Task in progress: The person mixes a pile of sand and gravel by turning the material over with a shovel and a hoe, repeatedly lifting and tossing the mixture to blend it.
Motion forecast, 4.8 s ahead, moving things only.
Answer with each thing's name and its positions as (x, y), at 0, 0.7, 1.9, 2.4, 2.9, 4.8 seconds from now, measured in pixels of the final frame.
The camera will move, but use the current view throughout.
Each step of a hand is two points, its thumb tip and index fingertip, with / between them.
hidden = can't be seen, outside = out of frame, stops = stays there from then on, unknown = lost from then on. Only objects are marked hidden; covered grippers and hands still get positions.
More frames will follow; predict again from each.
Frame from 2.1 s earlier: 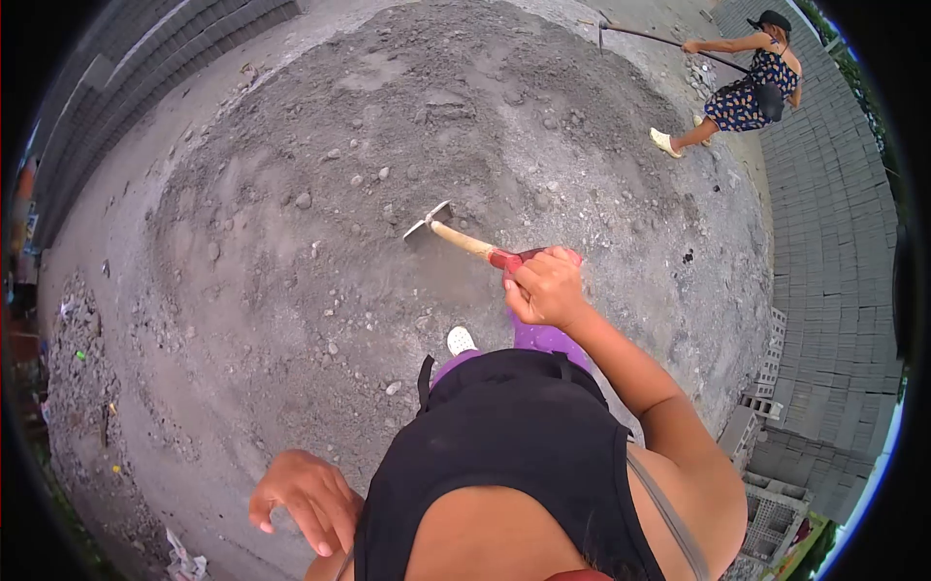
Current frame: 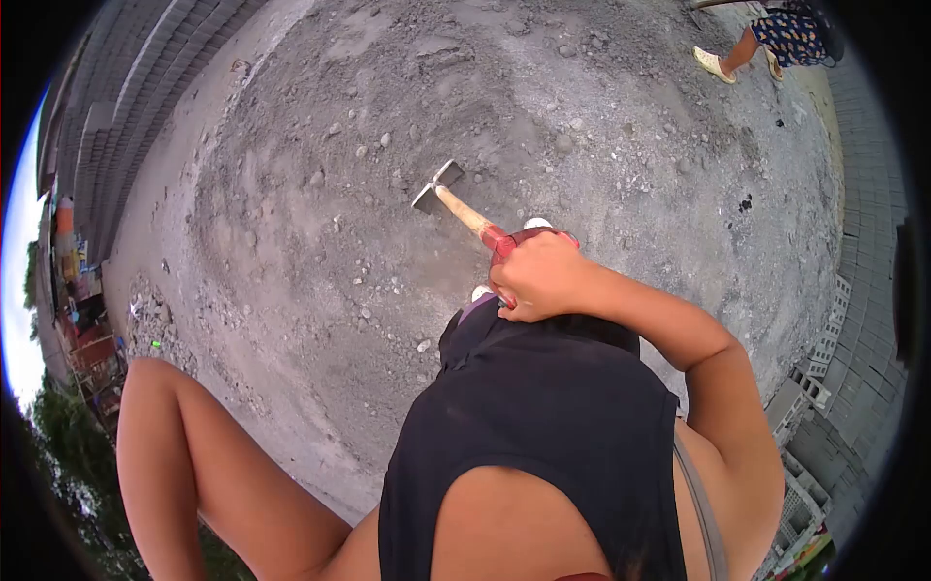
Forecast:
shovel with wooden shaft and red grip: hidden (527, 149) (463, 124) (532, 140) (610, 228) (660, 215)

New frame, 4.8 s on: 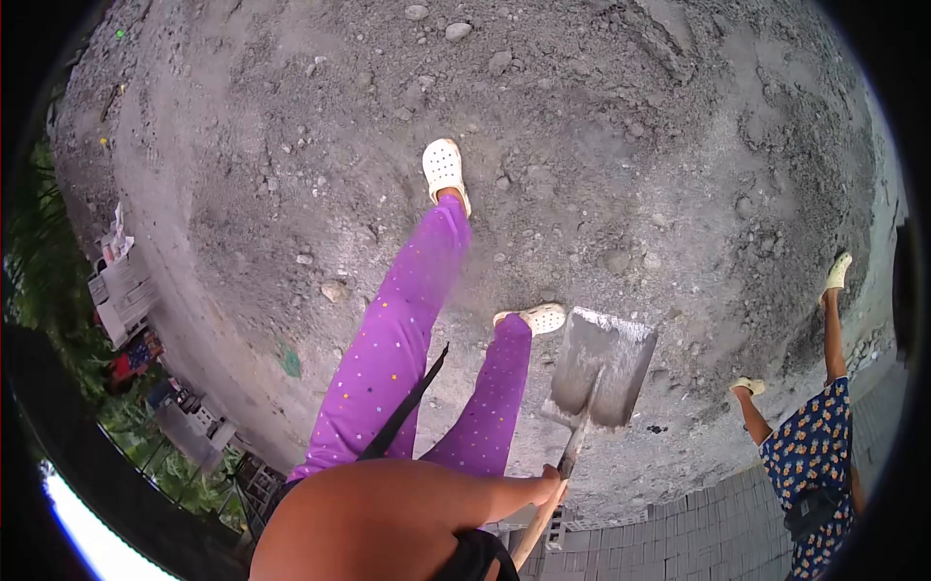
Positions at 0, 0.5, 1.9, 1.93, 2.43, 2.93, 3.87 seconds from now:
shovel with wooden shaft and red grip: (559, 487) (566, 288) (565, 452) (562, 459) (589, 258) (474, 282) hidden
left hand: (550, 457)/(564, 480) (545, 214)/(568, 222) (577, 419)/(579, 436) (573, 435)/(574, 451) (562, 167)/(597, 188) (443, 190)/(458, 196) unknown
right hand: outside (587, 514)/(576, 510) outside/(515, 580) outside/(506, 579) (588, 516)/(575, 511) (574, 494)/(563, 488) unknown

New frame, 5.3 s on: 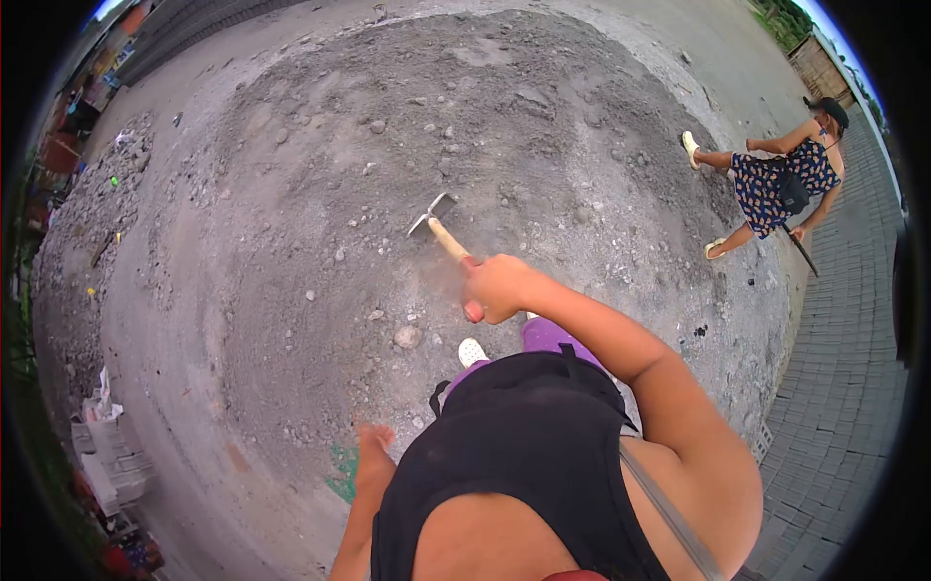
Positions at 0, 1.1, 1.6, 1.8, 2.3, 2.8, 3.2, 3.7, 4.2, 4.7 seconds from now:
shovel with wooden shaft and red grip: (452, 245) (647, 143) (624, 68) (590, 88) (580, 52) (562, 45) (561, 26) (548, 58) (548, 49) (542, 51)
left hand: (364, 412)/(376, 412) (438, 322)/(444, 328) (446, 198)/(453, 204) (484, 111)/(491, 120) (585, 57)/(582, 55) (556, 56)/(556, 55) (563, 34)/(560, 35) (536, 71)/(535, 80) (540, 56)/(542, 67) (511, 65)/(529, 75)
right hand: (493, 305)/(489, 297) (679, 159)/(682, 156) (660, 77)/(660, 81) (610, 114)/(604, 113) (595, 65)/(584, 60) (568, 65)/(554, 66) (570, 43)/(561, 44) (550, 79)/(539, 82) (553, 73)/(542, 75) (542, 72)/(531, 71)

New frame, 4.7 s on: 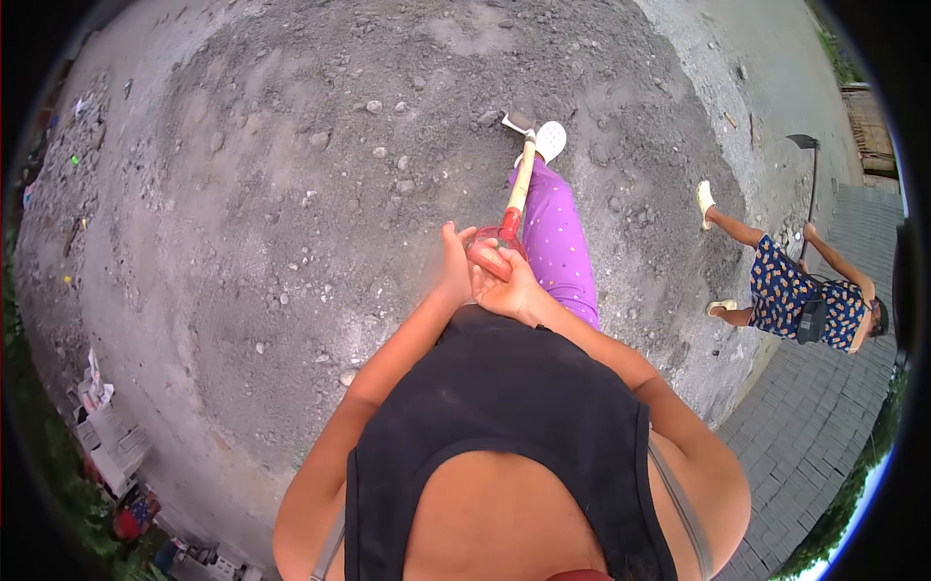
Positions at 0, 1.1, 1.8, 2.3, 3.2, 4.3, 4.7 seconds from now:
shovel with wooden shaft and red grip: (521, 183) (501, 159) (497, 169) (458, 302) (361, 402) (429, 313) (422, 303)
left hand: (453, 219)/(486, 227) (394, 237)/(432, 231) (406, 277)/(438, 267) (406, 442)/(423, 426) (475, 486)/(482, 463) (374, 430)/(398, 440) (361, 438)/(377, 433)
right hand: (503, 244)/(483, 244) (554, 163)/(548, 172) (497, 150)/(502, 154) (453, 250)/(458, 253) (341, 429)/(343, 419) (417, 273)/(422, 272) (407, 258)/(416, 260)

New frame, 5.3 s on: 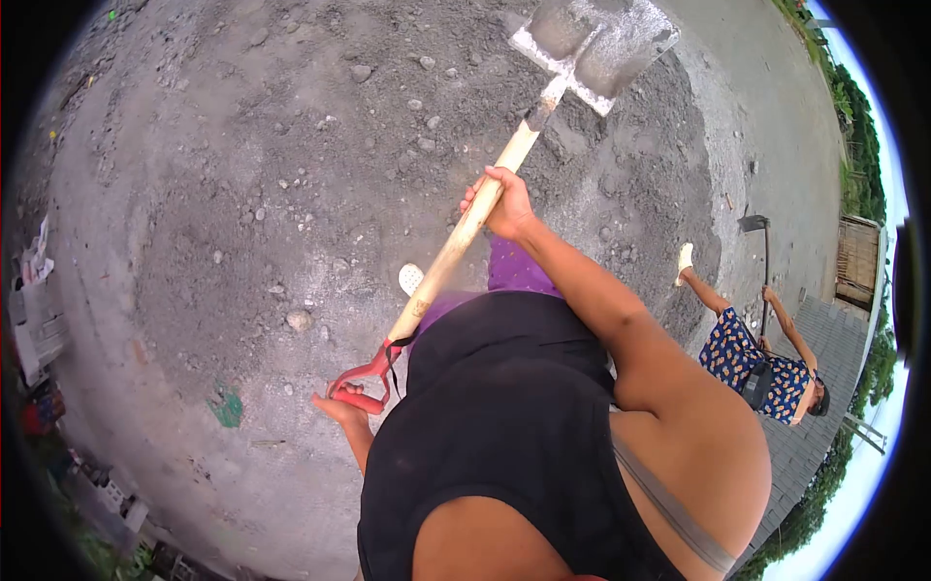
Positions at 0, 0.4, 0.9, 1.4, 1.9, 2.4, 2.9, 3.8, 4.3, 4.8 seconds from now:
shovel with wooden shaft and red grip: (483, 203) (536, 185) (466, 205) (402, 266) (487, 152) (455, 271) (360, 309) (400, 325) (441, 218) (424, 277)
left hand: (314, 390)/(341, 383) (339, 321)/(370, 321) (369, 377)/(388, 369) (328, 443)/(359, 434) (383, 205)/(398, 210) (391, 394)/(406, 394) (430, 427)/(445, 415) (366, 499)/(382, 481) (359, 351)/(377, 352) (435, 429)/(459, 426)
right hand: (494, 159)/(484, 177) (559, 135)/(558, 146) (463, 167)/(468, 172) (401, 216)/(406, 220) (502, 121)/(506, 125) (452, 212)/(456, 212) (309, 281)/(315, 274) (389, 273)/(392, 276) (440, 179)/(444, 181) (386, 241)/(389, 236)

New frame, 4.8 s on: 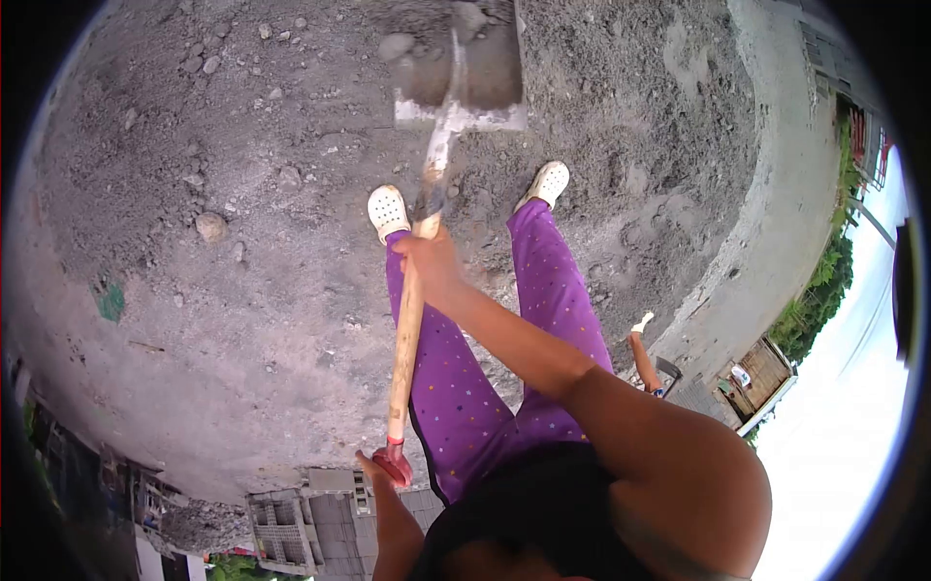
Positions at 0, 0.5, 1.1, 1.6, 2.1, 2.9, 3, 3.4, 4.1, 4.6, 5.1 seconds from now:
shovel with wooden shaft and red grip: (413, 283) (418, 261) (444, 302) (702, 189) (623, 206) (410, 272) (359, 274) (413, 293) (643, 435) (695, 414) (800, 468)
left hand: (356, 449)/(382, 450) (325, 456)/(348, 439) (315, 553)/(344, 535) (677, 156)/(678, 180) (508, 203)/(510, 213) (363, 416)/(389, 421) (376, 429)/(406, 430) (329, 449)/(358, 451) (771, 533)/(730, 507) (804, 499)/(768, 493) (792, 557)/(746, 534)
right hand: (400, 245)/(407, 233) (419, 216)/(421, 217) (509, 250)/(508, 258) (701, 174)/(701, 177) (638, 186)/(637, 190) (378, 217)/(383, 214) (279, 288)/(284, 278) (388, 234)/(393, 234) (602, 367)/(597, 365) (645, 340)/(635, 334) (779, 428)/(776, 407)

